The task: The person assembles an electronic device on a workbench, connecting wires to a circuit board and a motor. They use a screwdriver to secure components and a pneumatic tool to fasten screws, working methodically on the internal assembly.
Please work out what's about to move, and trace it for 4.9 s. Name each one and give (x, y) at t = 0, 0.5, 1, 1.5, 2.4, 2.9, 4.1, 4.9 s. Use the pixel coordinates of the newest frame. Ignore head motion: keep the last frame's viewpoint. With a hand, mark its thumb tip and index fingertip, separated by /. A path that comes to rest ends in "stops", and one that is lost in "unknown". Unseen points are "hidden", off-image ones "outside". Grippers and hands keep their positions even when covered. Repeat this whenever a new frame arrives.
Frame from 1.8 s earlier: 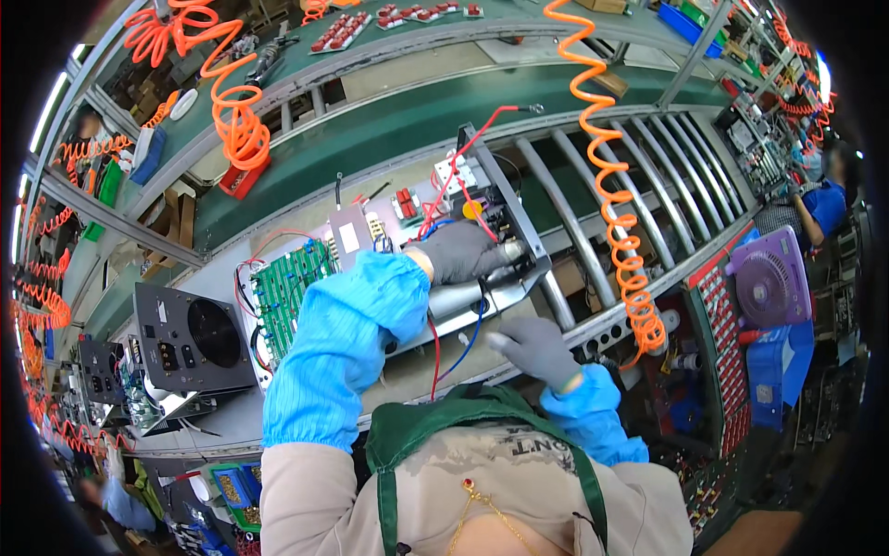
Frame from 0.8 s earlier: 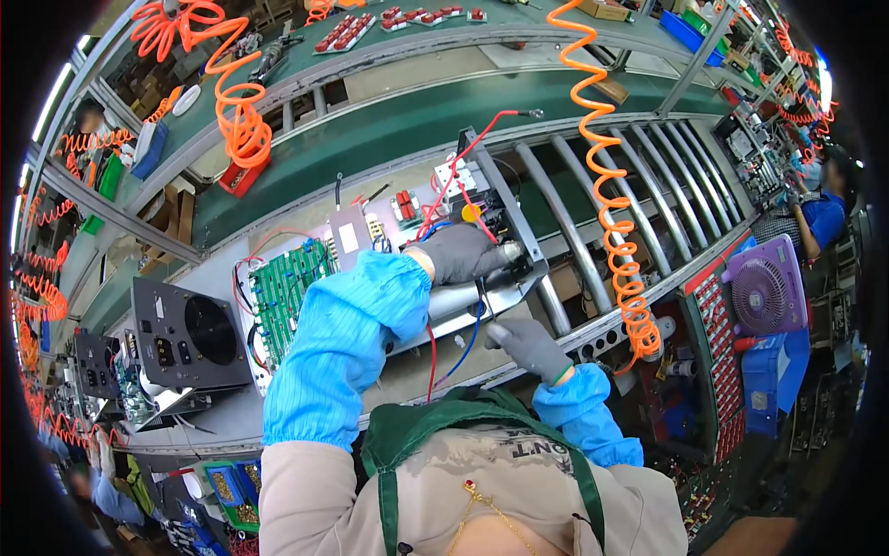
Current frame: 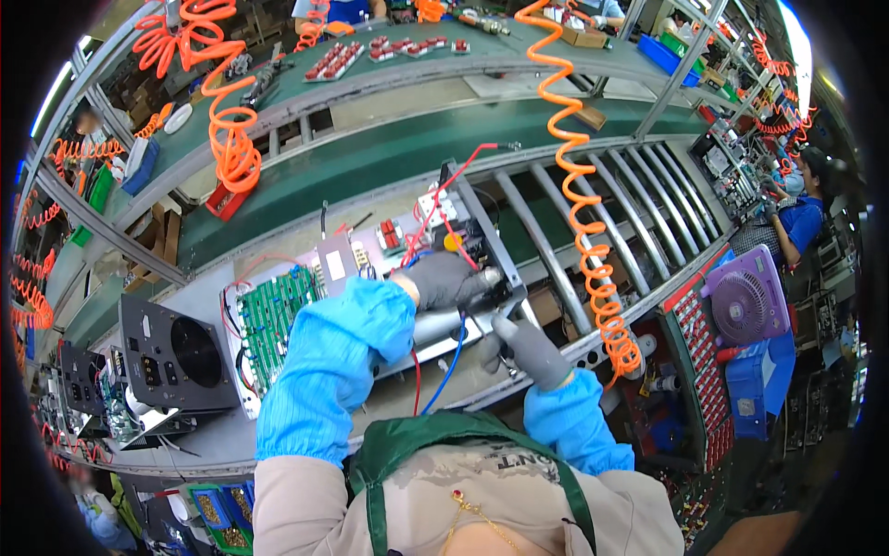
right hand: (488, 336)/(482, 368) (478, 320)/(473, 357) (461, 332)/(481, 346) (492, 336)/(484, 363) (464, 327)/(480, 357) (465, 355)/(479, 354) (471, 350)/(479, 353) (483, 331)/(492, 342)

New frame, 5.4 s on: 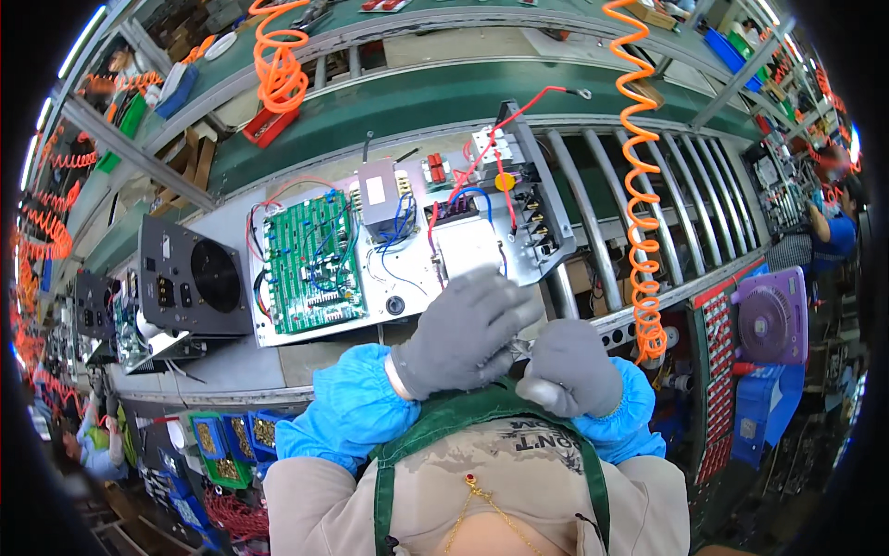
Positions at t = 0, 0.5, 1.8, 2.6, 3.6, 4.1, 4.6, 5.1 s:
slim metal socket wrench: (526, 278) (531, 285) (560, 260) (526, 208) (515, 195) (515, 260) (513, 238) hidden
left hand: (507, 338)/(529, 304) (489, 306)/(502, 271) (495, 306)/(488, 285) (492, 264)/(501, 224) (496, 275)/(496, 229) (495, 277)/(491, 230) stops
right hand: (519, 383)/(535, 374) (536, 329)/(546, 323) (550, 258)/(554, 254) (512, 214)/(521, 211) (498, 193)/(510, 190) (529, 291)/(526, 294) (517, 222)/(522, 219) (488, 162)/(495, 152)

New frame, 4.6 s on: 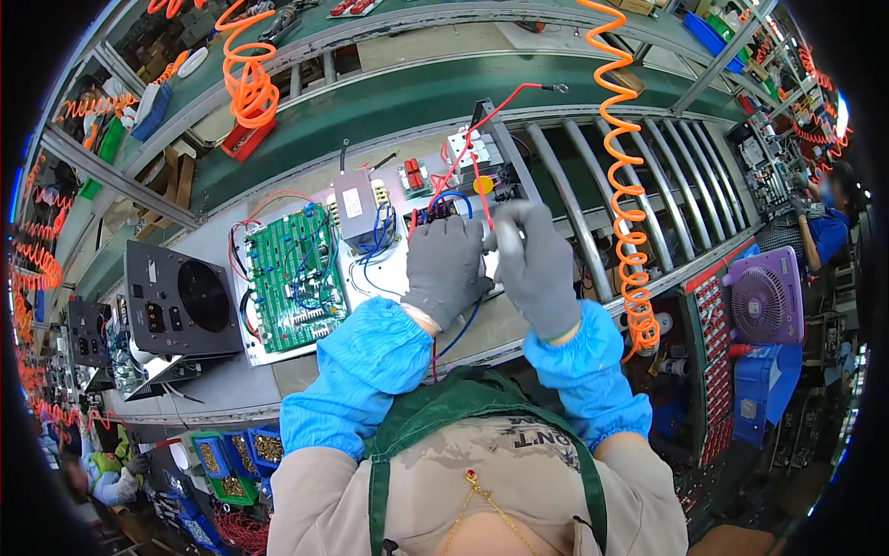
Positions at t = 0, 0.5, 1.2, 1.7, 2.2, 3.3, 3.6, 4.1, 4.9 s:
thick red lead wire: (435, 357) (435, 357) (435, 357) (435, 357) (435, 357) (435, 357) (458, 346) (457, 352) (460, 313)
thick blue lead wire: (465, 327) (465, 327) (465, 327) (465, 327) (465, 327) (483, 325) (504, 301) (526, 280) (528, 257)
left hand: (485, 278)/(473, 236) (486, 284)/(476, 240) (343, 402)/(346, 397) (317, 531)/(319, 532) (291, 530)/(281, 531) (418, 368)/(420, 354) (436, 356)/(440, 342) (505, 293)/(491, 266) (494, 271)/(495, 271)
right hand: (498, 229)/(503, 225) (465, 166)/(472, 155) (589, 255)/(585, 226) (536, 253)/(547, 231) (546, 233)/(550, 208) (464, 323)/(459, 320) (497, 325)/(492, 321) (507, 271)/(497, 263) (511, 253)/(509, 244)

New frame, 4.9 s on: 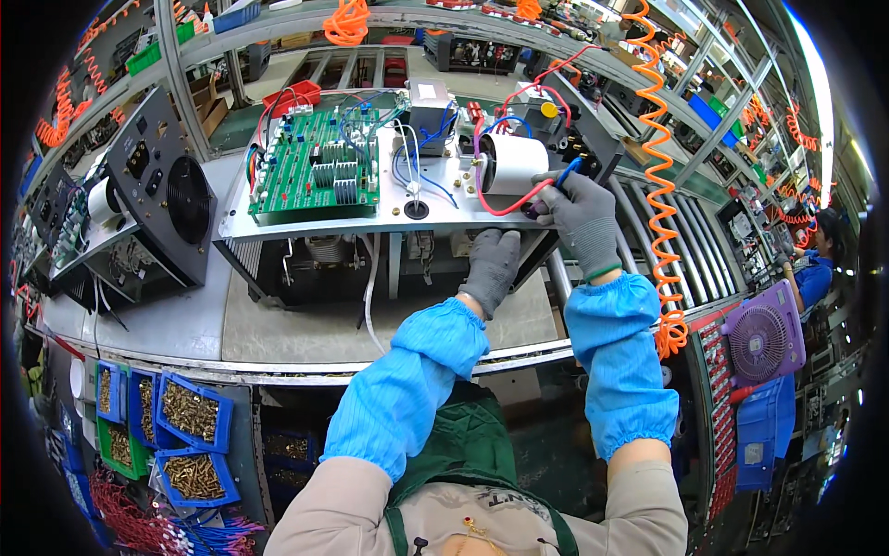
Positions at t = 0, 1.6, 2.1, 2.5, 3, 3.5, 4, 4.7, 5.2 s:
thick blue lead wire: (569, 170) (511, 272) (539, 204) stops
white cable with black tip: (369, 295) (369, 295) (367, 311) (380, 281) (374, 325) (300, 253) (326, 263) (449, 276) (429, 281)
left hand: (516, 232)/(513, 242) (499, 302)/(491, 300) (336, 291)/(335, 280) (394, 345)/(410, 326) (354, 326)/(358, 320) (326, 301)/(323, 302) (390, 285)/(370, 272) (407, 275)/(386, 257) (403, 276)/(382, 246)
right hand: (545, 187)/(542, 182) (530, 215)/(530, 209) (377, 350)/(369, 340) (412, 349)/(409, 361) (425, 342)/(422, 348) (418, 291)/(425, 286) (414, 292)/(421, 292) (493, 275)/(494, 264) (451, 279)/(456, 273)

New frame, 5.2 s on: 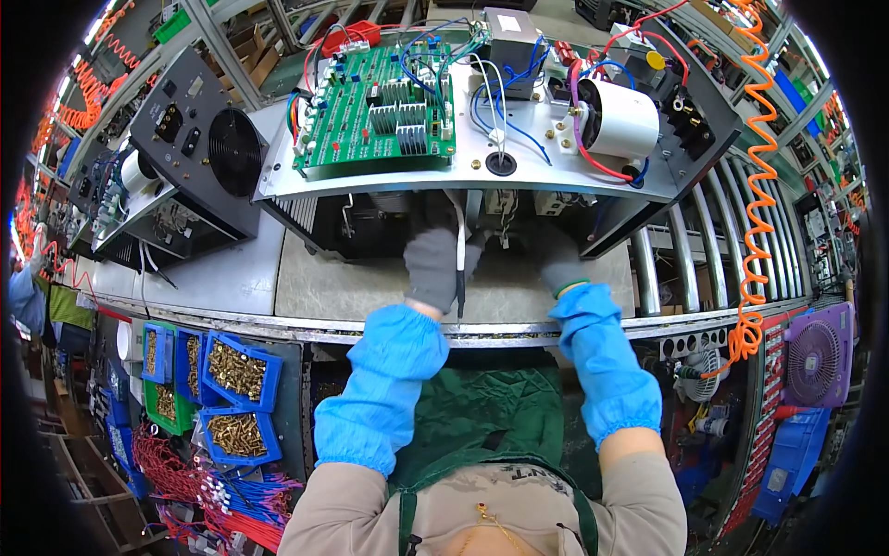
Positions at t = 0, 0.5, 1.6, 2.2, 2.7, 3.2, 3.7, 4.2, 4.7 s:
second white cable with black tip: (460, 243) (455, 250) (429, 228) (442, 230) (511, 241) hidden hidden hidden hidden
left hand: (473, 234)/(449, 200) (456, 272)/(458, 260) (417, 235)/(417, 226) (463, 242)/(427, 234) (481, 239)/(444, 220) (489, 238)/(471, 246) (378, 293)/(359, 262) (164, 435)/(153, 425) unknown
right hand: (524, 236)/(529, 229) (465, 326)/(478, 287) (482, 250)/(476, 229) (481, 244)/(481, 236) (518, 263)/(523, 252) (508, 240)/(515, 225) (516, 225)/(523, 200) (526, 277)/(523, 271) (506, 282)/(503, 279)

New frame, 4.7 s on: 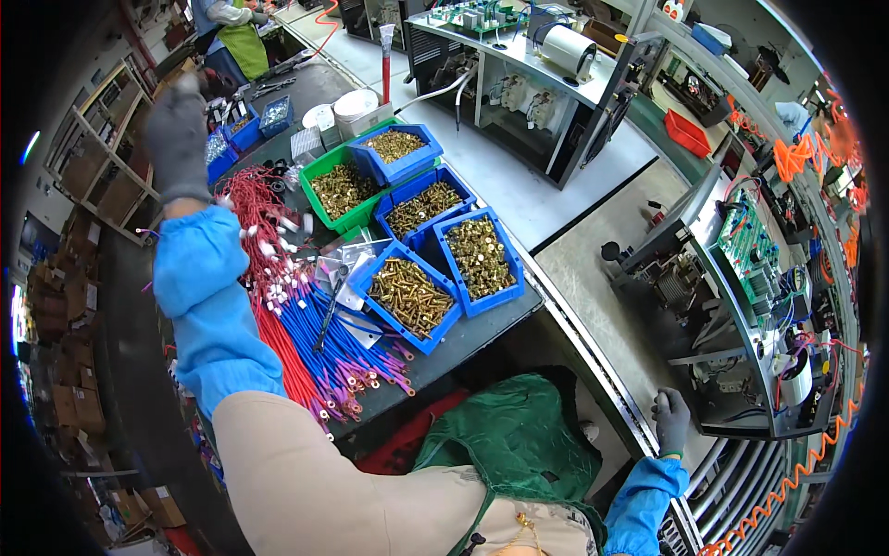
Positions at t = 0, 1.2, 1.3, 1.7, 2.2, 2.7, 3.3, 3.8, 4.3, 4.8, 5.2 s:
thin twisted red-black wire: (208, 174) (653, 383) (656, 382) (668, 369) (639, 301) (718, 386) (707, 393) hidden hidden hidden hidden
left hand: (180, 79)/(188, 89) (652, 376)/(644, 376) (651, 376)/(644, 378) (665, 372)/(668, 369) (625, 253)/(640, 237) (715, 390)/(725, 383) (726, 351)/(737, 345) (725, 348)/(736, 343) (684, 350)/(688, 336) (710, 343)/(717, 314) (712, 381)/(721, 368)
right hand: (661, 396)/(659, 392) (659, 405)/(668, 393) (670, 396)/(670, 390) (691, 378)/(690, 371) (655, 382)/(668, 387) (745, 378)/(760, 361) (758, 359)/(757, 334) (747, 342)/(748, 338) (742, 406)/(764, 383) outside outside

